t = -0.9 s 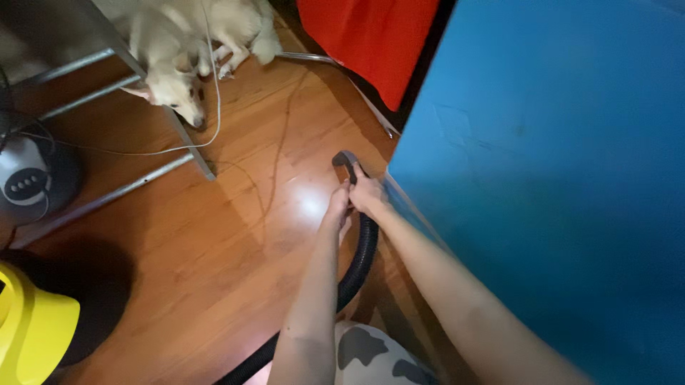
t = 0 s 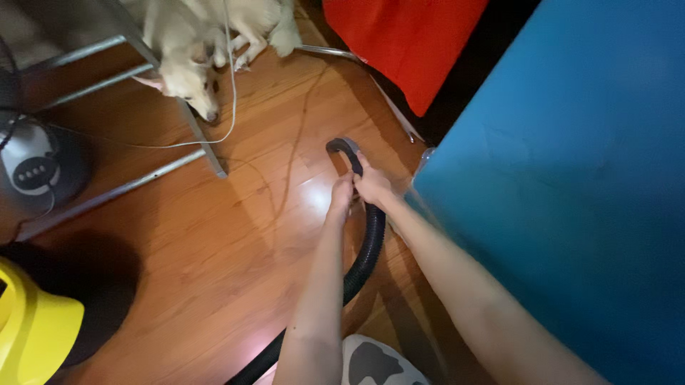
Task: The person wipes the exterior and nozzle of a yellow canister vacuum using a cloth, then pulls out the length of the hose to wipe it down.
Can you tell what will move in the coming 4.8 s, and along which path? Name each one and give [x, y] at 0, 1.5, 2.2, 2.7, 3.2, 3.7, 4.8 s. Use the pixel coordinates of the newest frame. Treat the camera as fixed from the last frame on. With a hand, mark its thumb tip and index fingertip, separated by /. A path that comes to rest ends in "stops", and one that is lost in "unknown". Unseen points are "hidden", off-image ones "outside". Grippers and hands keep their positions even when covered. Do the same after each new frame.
black vacuum hose with nozzle: [262, 360] [244, 384] outside [235, 384] outside outside outside
left hand: [352, 172]/[360, 178] [363, 235]/[355, 224] [352, 256]/[341, 231] [345, 244]/[335, 223] [297, 254]/[292, 237] [293, 286]/[291, 268] [283, 284]/[288, 276]
right hand: [356, 176]/[361, 152] [368, 244]/[360, 215] [354, 260]/[352, 222] [341, 235]/[340, 199] [334, 250]/[327, 224] [343, 298]/[333, 256] [287, 320]/[275, 278]

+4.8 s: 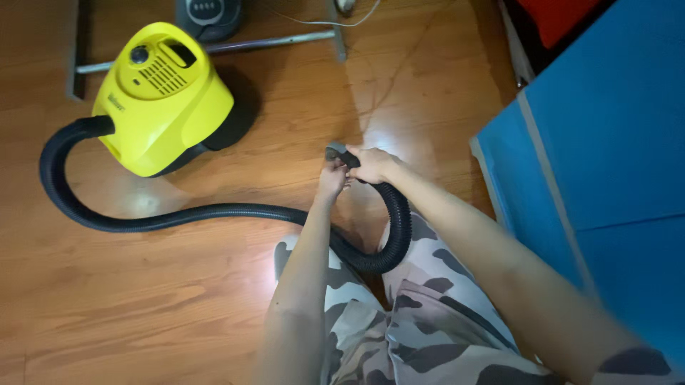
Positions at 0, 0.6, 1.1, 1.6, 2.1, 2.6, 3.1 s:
black vacuum hose with nozzle: [246, 210] [224, 201] [214, 190] [204, 180] [239, 177] [269, 176] [270, 185]
left hand: [345, 167]/[350, 163] [296, 172]/[298, 165] [260, 173]/[264, 167] [259, 144]/[271, 153] [319, 129]/[326, 135] [361, 110]/[362, 112] [340, 118]/[337, 113]
right hand: [351, 175]/[349, 145] [296, 177]/[286, 149] [254, 174]/[242, 145] [270, 154]/[278, 134] [322, 131]/[326, 114] [385, 112]/[391, 108] [383, 107]/[387, 100]

